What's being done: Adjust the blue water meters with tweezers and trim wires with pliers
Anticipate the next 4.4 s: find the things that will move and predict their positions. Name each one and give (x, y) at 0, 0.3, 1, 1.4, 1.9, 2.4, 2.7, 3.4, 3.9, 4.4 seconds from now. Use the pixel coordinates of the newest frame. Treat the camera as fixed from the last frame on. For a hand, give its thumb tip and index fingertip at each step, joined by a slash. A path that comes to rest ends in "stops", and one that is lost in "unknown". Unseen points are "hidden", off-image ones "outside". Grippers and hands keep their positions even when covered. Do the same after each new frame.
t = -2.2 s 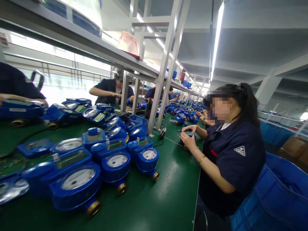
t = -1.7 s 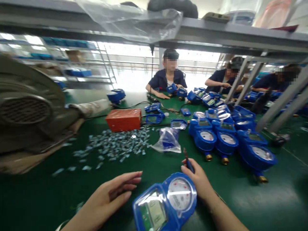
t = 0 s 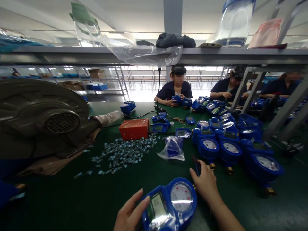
blue water meter: hidden (172, 210) (174, 203) (172, 199) (172, 198) (171, 196) (171, 196) (170, 195) (169, 195) (172, 198)
gold metal tweezers: hidden (213, 209) (213, 205) (212, 198) (176, 214) (168, 208) (169, 215) (164, 195) (166, 196) (166, 201)
right hand: (192, 168)/(197, 161) (201, 165)/(201, 161) (221, 206)/(214, 198) (228, 204)/(227, 202) (191, 221)/(188, 216) (184, 214)/(180, 211) (183, 219)/(175, 214) (180, 208)/(175, 209) (182, 207)/(176, 209) (179, 213)/(176, 211)

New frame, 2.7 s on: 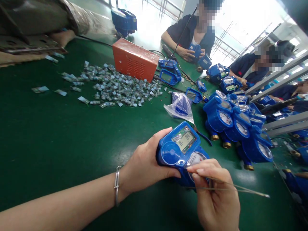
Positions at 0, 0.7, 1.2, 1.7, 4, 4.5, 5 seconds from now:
blue water meter: (184, 153) (182, 152) (181, 152) (181, 154) hidden (193, 145) (193, 147)
gold metal tweezers: (229, 189) (210, 158) (215, 160) (233, 173) hidden (246, 206) (229, 201)
left hand: (179, 174)/(169, 130) (179, 173)/(169, 129) (161, 178)/(163, 172) (174, 177)/(185, 186) unknown
right hand: (198, 178)/(199, 175) (195, 167)/(191, 167) (195, 166)/(191, 167) (199, 173)/(197, 171) unknown

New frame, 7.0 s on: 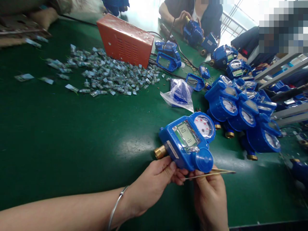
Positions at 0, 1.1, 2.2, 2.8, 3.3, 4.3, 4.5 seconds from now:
blue water meter: (189, 141) (189, 141) (196, 145) (198, 156) (195, 156) (196, 158) (196, 159)
gold metal tweezers: hidden (209, 181) (244, 190) (249, 133) (263, 220) outside (251, 200)
left hand: (178, 162)/(186, 170) (179, 163)/(185, 169) (181, 140)/(172, 160) (218, 189)/(215, 193) (215, 186)/(213, 200) (215, 188)/(215, 202) (214, 190)/(215, 203)

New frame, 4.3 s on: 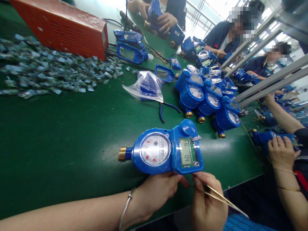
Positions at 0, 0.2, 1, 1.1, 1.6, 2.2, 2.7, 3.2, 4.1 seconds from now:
gold metal tweezers: (221, 199) (214, 175) (223, 188) (224, 190) (221, 186) (209, 174) (211, 180) (220, 221) (211, 193)
left hand: (184, 174)/(186, 186) (183, 176)/(186, 188) (182, 174)/(186, 188) (183, 174)/(187, 188) (183, 174)/(186, 188) (185, 176)/(189, 186) (186, 176)/(189, 181) (174, 187)/(177, 193) (157, 186)/(161, 188)
right hand: (196, 181)/(199, 179) (198, 173)/(197, 173) (202, 180)/(202, 177) (201, 181)/(201, 178) (199, 179)/(196, 176) (200, 169)/(198, 172) (200, 178)/(198, 177) (197, 202)/(195, 202) (179, 179)/(172, 177)

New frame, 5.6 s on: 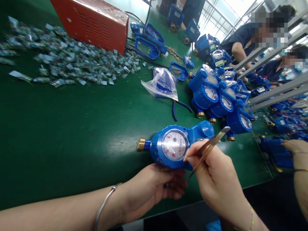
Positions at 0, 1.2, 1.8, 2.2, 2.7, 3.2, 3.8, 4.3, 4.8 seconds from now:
gold metal tweezers: (209, 149) (209, 147) (211, 148) (213, 150) (214, 150) (214, 149) (218, 152) (210, 148) (210, 148)
left hand: (180, 173)/(183, 178) (181, 176)/(191, 176) (182, 174)/(191, 176) (183, 174)/(191, 176) (183, 174)/(190, 177) (183, 172)/(191, 175) stops

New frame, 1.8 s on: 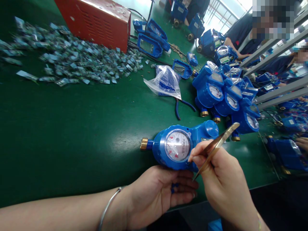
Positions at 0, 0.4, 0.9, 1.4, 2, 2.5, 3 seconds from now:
gold metal tweezers: (217, 148) (219, 151) (219, 151) (219, 150) (223, 153) (215, 149) (215, 149)

